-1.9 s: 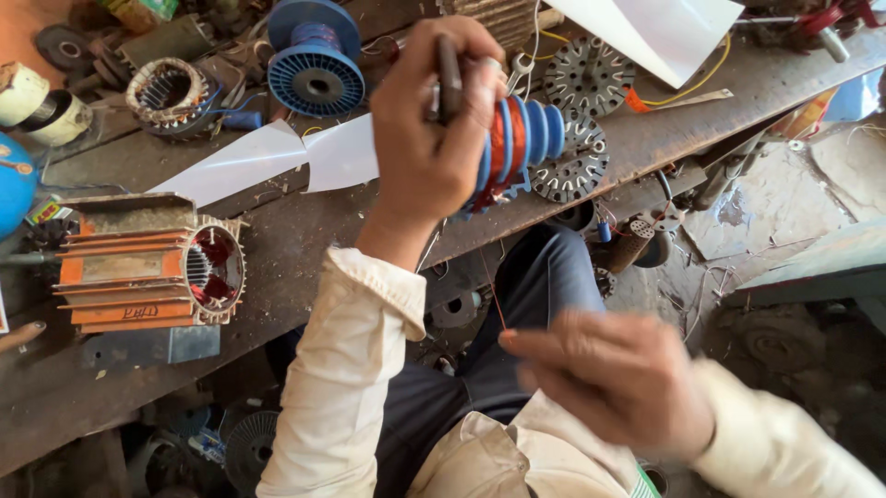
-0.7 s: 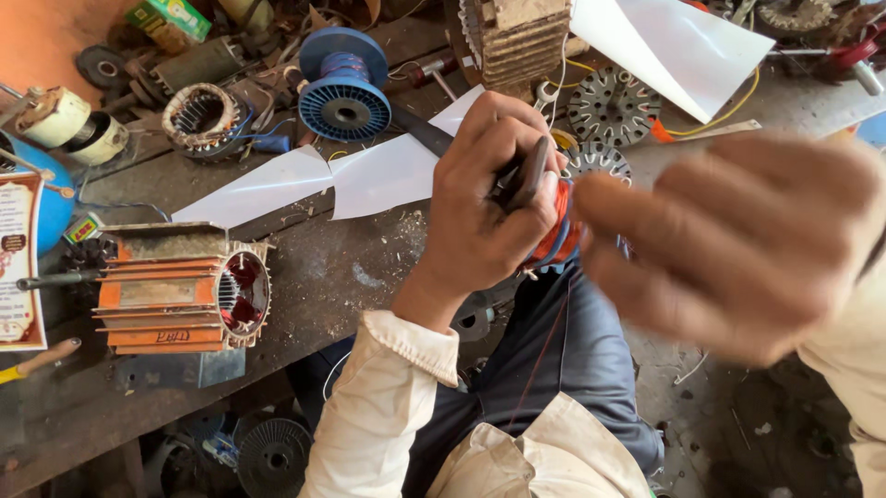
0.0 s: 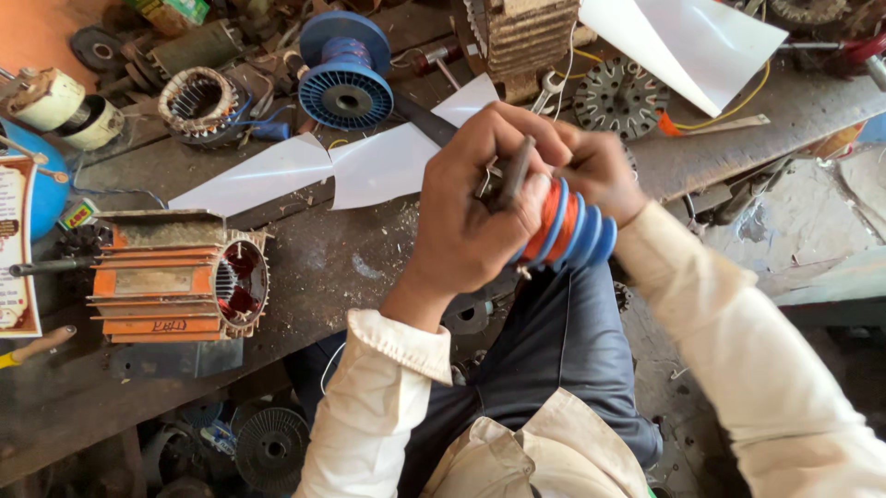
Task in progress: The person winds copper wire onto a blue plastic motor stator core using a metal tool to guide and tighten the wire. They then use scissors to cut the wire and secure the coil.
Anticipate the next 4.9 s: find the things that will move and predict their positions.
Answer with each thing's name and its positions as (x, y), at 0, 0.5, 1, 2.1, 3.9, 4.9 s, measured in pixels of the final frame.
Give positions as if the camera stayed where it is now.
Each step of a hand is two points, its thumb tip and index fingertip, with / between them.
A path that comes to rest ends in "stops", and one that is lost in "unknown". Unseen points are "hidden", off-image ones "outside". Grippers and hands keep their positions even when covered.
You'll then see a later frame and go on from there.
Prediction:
blue stepped coil former with metal handle: (556, 221) (541, 197) (515, 174) (546, 205) hidden (550, 243)
thin copper wire strand: (550, 287) (541, 313) (533, 337) (497, 340) (557, 292) (572, 314)
left hand: (536, 187)/(523, 182) (516, 140)/(503, 149) (475, 118)/(468, 124) (516, 163)/(502, 175) unknown
right hand: (535, 163)/(520, 138) (503, 257)/(487, 257) (581, 491)/(543, 392) (501, 222)/(497, 234) (628, 378)/(607, 347) (584, 181)/(569, 149)

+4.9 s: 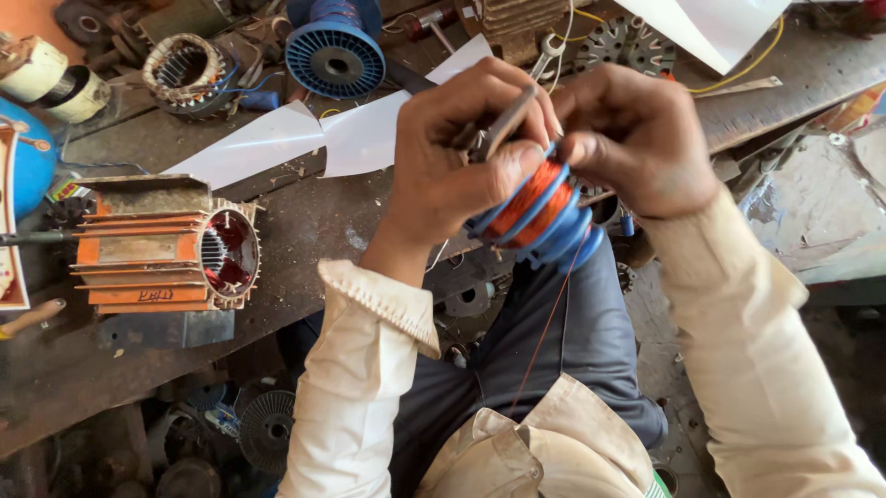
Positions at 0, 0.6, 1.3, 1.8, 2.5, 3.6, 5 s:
blue stepped coil former with metal handle: (537, 210) (530, 204) (514, 159) (488, 113) (552, 138) (504, 141) (558, 164)
thin copper wire strand: (563, 288) (681, 246) (467, 371) (493, 244) (551, 86) (481, 221) (496, 328)
left hand: (531, 155)/(527, 148) (509, 152)/(499, 151) (504, 80)/(498, 83) (439, 12)/(453, 30) (528, 70)/(535, 29) (471, 68)/(473, 30) (535, 105)/(540, 81)
right hand: (574, 147)/(559, 117) (753, 115)/(728, 110) (500, 130)/(481, 110) (510, 301)/(511, 315) (568, 79)/(574, 61) (492, 223)/(489, 234) (499, 146)/(497, 125)

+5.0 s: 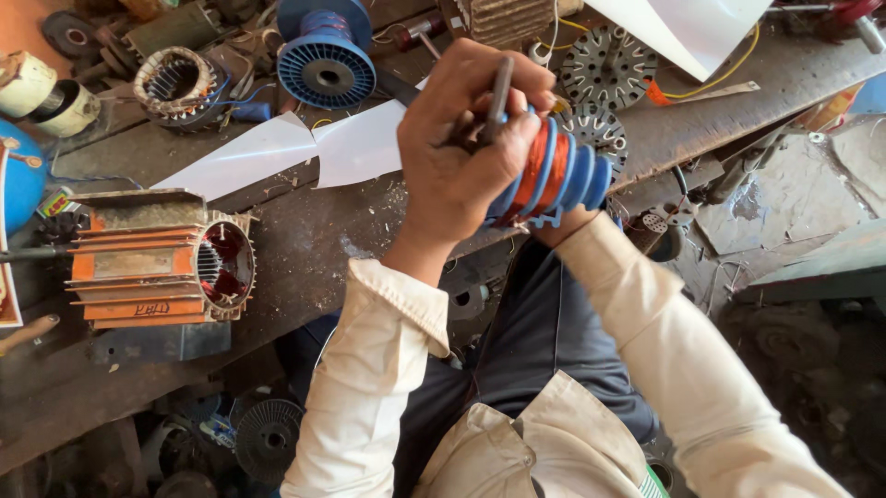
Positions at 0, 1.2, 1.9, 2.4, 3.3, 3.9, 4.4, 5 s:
blue stepped coil former with metal handle: (548, 172) (578, 209) (503, 136) (561, 181) (504, 126) (380, 124) (382, 121) (458, 108)
thin copper wire strand: (493, 332) (560, 292) (512, 307) (547, 109) (491, 234) (496, 353) (460, 217) (508, 279)
left hand: (525, 116)/(529, 94) (551, 192)/(568, 147) (457, 85)/(456, 66) (533, 145)/(538, 99) (462, 57)/(461, 60) (296, 64)/(320, 47) (297, 69)/(319, 53) (399, 41)/(402, 52)
right hand: (491, 154)/(489, 134) (542, 114)/(533, 106) (530, 409)/(511, 359) (578, 73)/(567, 65) (494, 284)/(487, 269) (496, 263)/(477, 212) (492, 245)/(473, 192) (569, 399)/(548, 362)

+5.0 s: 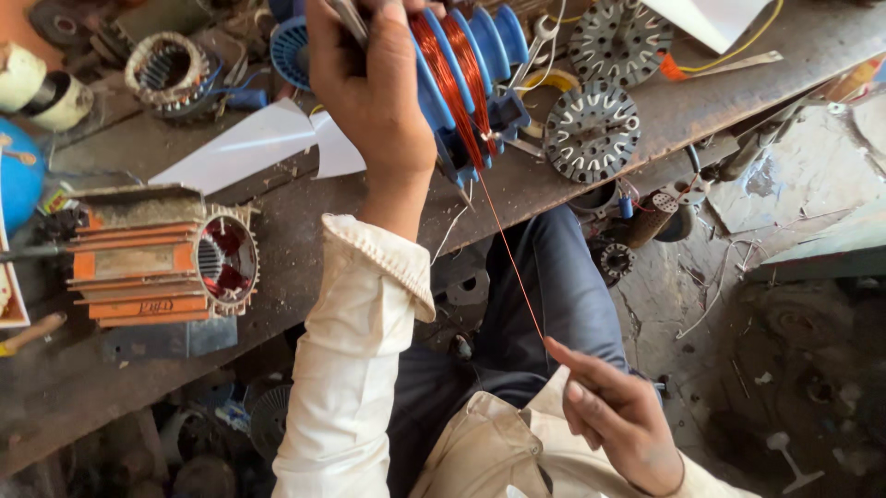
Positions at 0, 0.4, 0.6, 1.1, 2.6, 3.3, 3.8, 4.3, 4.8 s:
blue stepped coil former with metal handle: (464, 80) (522, 78) (543, 101) (582, 169) (527, 122) (550, 73) (580, 116) (568, 153) (547, 132)
thin copper wire strand: (514, 263) (560, 298) (569, 190) (559, 270) (533, 266) (514, 276) (525, 274) (536, 272) (505, 211)
left hand: (398, 2)/(402, 16) outside/(471, 17) (512, 39)/(501, 45) (560, 133)/(561, 117) (488, 57)/(493, 46) (515, 0)/outside (559, 48)/(554, 46) (545, 97)/(539, 89) (518, 67)/(510, 72)
right hand: (575, 386)/(554, 348) (637, 400)/(610, 374) (649, 219)/(623, 211) (563, 46)/(562, 29) (522, 145)/(508, 126) (517, 417)/(509, 433) (707, 125)/(694, 90) (554, 99)/(536, 89) (505, 237)/(511, 252)

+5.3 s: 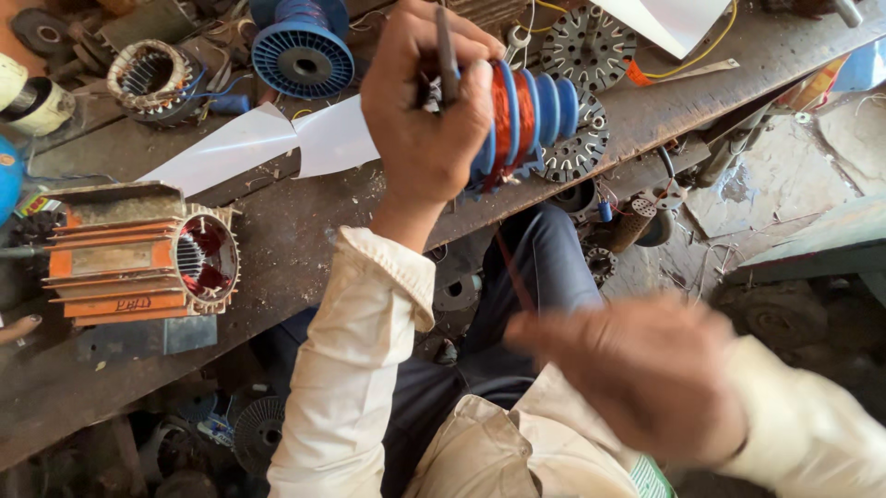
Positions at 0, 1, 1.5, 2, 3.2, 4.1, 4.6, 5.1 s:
blue stepped coil former with metal handle: (515, 119) (499, 147) (498, 151) (477, 111) (524, 125) (479, 131) (512, 124) (490, 93)
thin copper wire strand: (515, 274) (491, 273) (530, 290) (483, 311) (540, 265) (538, 299) (499, 300) (479, 204)
left hand: (475, 67)/(469, 64) (468, 92)/(462, 77) (471, 91)/(467, 77) (431, 50)/(437, 40) (501, 80)/(484, 71) (442, 66)/(445, 50) (478, 55)/(484, 46) (440, 14)/(435, 29)
right hand: (562, 343)/(537, 309) (517, 111)/(503, 98) (555, 110)/(531, 107) (490, 178)/(491, 190) (525, 52)/(529, 44) (546, 159)/(536, 157) (510, 177)/(501, 179) (489, 235)/(483, 254)

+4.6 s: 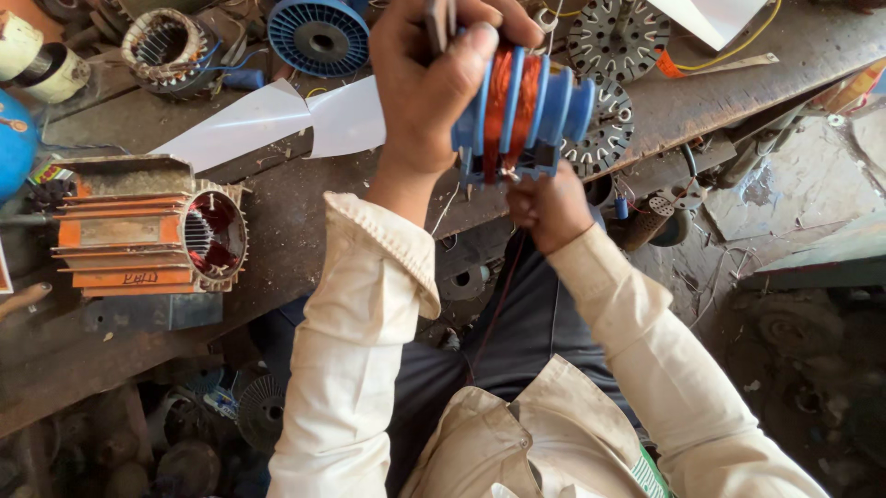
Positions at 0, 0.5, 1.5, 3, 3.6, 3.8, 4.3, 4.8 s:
blue stepped coil former with metal handle: (518, 111) (496, 78) (596, 140) (554, 118) (564, 122) (546, 125) (528, 127) (522, 91)
thin copper wire strand: (505, 290) (486, 192) hidden hidden (541, 272) (542, 283) (524, 284) (509, 241)
left hand: (483, 37)/(489, 26) outside/(439, 8) (568, 101)/(563, 86) (534, 61)/(520, 63) (531, 68)/(517, 61) (505, 62)/(507, 48) (488, 58)/(495, 38) (473, 22)/(466, 31)
right hand: (518, 164)/(508, 167) (495, 225)/(489, 244) unknown

